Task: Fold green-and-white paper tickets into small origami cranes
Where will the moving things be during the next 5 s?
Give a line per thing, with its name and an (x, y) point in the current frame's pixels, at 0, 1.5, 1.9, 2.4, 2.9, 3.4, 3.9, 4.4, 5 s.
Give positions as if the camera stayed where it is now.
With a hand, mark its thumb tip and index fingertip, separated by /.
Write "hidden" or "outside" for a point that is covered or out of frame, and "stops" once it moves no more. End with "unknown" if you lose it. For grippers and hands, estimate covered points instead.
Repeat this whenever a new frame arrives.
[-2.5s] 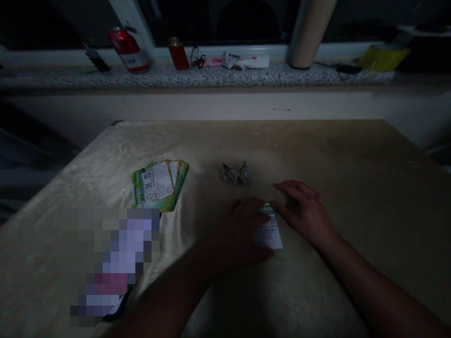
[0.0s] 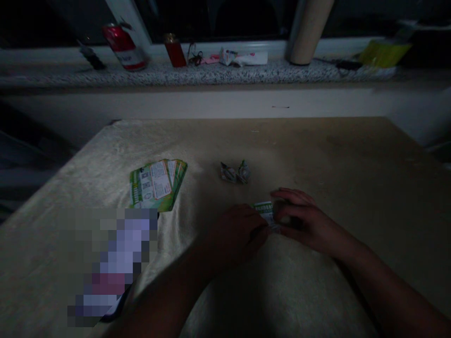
green-and-white paper ticket: (265, 215) (269, 209) (278, 201) (284, 209) (272, 239) (276, 228) stops
left hand: (270, 231)/(270, 231) (267, 222)/(262, 224) (269, 216)/(269, 230) (267, 222)/(266, 240) (277, 230)/(272, 226) (268, 220)/(267, 216) stops
right hand: (278, 227)/(278, 224) (281, 213)/(278, 215) (292, 209)/(289, 212) (300, 202)/(298, 217) (278, 231)/(289, 244) (279, 225)/(282, 214) (279, 224)/(280, 216) stops

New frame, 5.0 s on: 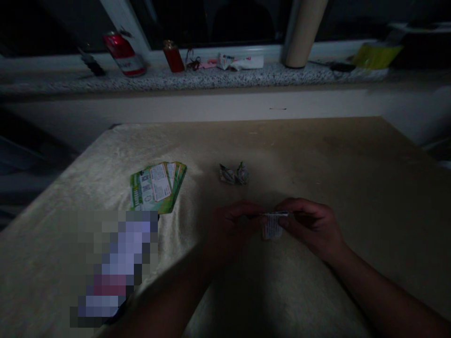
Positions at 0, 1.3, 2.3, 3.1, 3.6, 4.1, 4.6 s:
green-and-white paper ticket: (273, 225) (272, 224) (271, 224) (272, 229) (271, 230) (274, 236) (274, 235)
left hand: (266, 220)/(264, 215) (266, 221)/(266, 217) (265, 220)/(265, 217) (264, 220)/(263, 217) (264, 217)/(260, 214) (269, 223)/(266, 220) (269, 222)/(268, 223)
right hand: (278, 221)/(278, 216) (278, 223)/(278, 219) (282, 222)/(283, 224) (288, 218)/(288, 221) (286, 213)/(286, 218) (276, 221)/(276, 223) (277, 221)/(278, 223)

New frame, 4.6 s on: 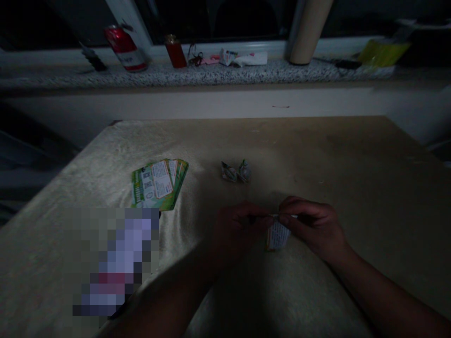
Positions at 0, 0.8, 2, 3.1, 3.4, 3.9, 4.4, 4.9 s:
green-and-white paper ticket: (277, 233) (276, 232) (269, 225) (271, 227) (270, 227) (266, 225) (260, 222) (259, 223)
left hand: (271, 220)/(270, 221) (270, 220)/(270, 219) (261, 211)/(262, 212) (264, 209)/(262, 211) (263, 207)/(260, 210) (260, 206)/(258, 210) (253, 208)/(253, 214) (252, 209)/(251, 215)
right hand: (280, 219)/(281, 221) (277, 221)/(279, 220) (280, 213)/(278, 218) (277, 215)/(287, 238) (276, 214)/(291, 240) (274, 218)/(287, 247) (266, 216)/(266, 216) (266, 222)/(265, 219)

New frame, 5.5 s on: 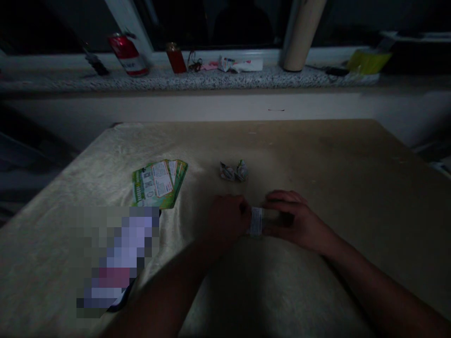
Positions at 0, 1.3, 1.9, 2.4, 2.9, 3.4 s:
green-and-white paper ticket: (256, 221) (270, 224) (268, 223) (267, 224) stops
left hand: (249, 208)/(247, 213) (263, 231)/(267, 224) (269, 235)/(265, 213) (269, 235)/(267, 214) (269, 236)/(266, 215) (263, 235)/(264, 214)
right hand: (265, 229)/(263, 211) (280, 224)/(274, 220) (272, 217)/(278, 219) (272, 208)/(276, 206) (279, 228)/(272, 210) (280, 230)/(271, 210)

